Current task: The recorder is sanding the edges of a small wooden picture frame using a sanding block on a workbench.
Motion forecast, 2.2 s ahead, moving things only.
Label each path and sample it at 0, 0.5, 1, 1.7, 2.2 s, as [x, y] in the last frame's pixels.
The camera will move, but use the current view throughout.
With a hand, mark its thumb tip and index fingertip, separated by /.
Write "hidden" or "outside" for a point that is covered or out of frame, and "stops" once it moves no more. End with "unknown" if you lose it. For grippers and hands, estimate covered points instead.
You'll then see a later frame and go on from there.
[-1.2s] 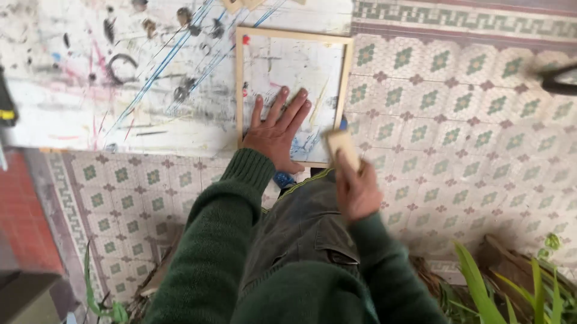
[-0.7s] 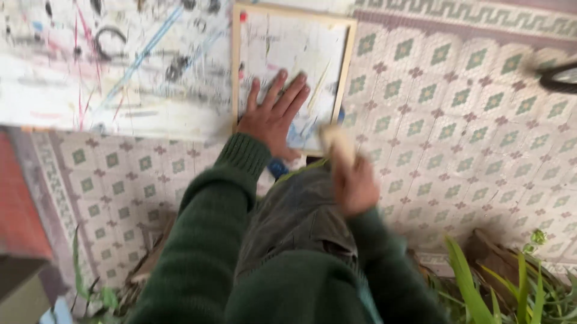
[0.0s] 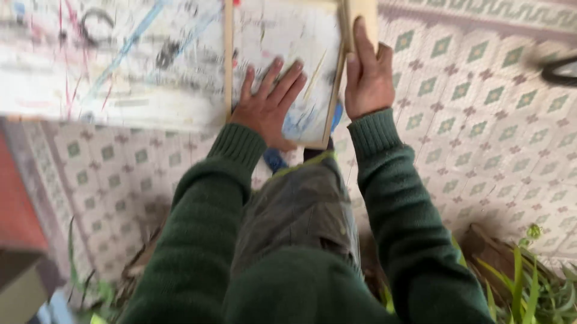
wooden sanding block: [362, 22] [344, 47] [351, 33] [335, 144] [340, 129]
right hand: [353, 67]/[360, 40] [337, 76]/[345, 46] [340, 75]/[353, 46] [330, 164]/[333, 141] [333, 153]/[339, 129]

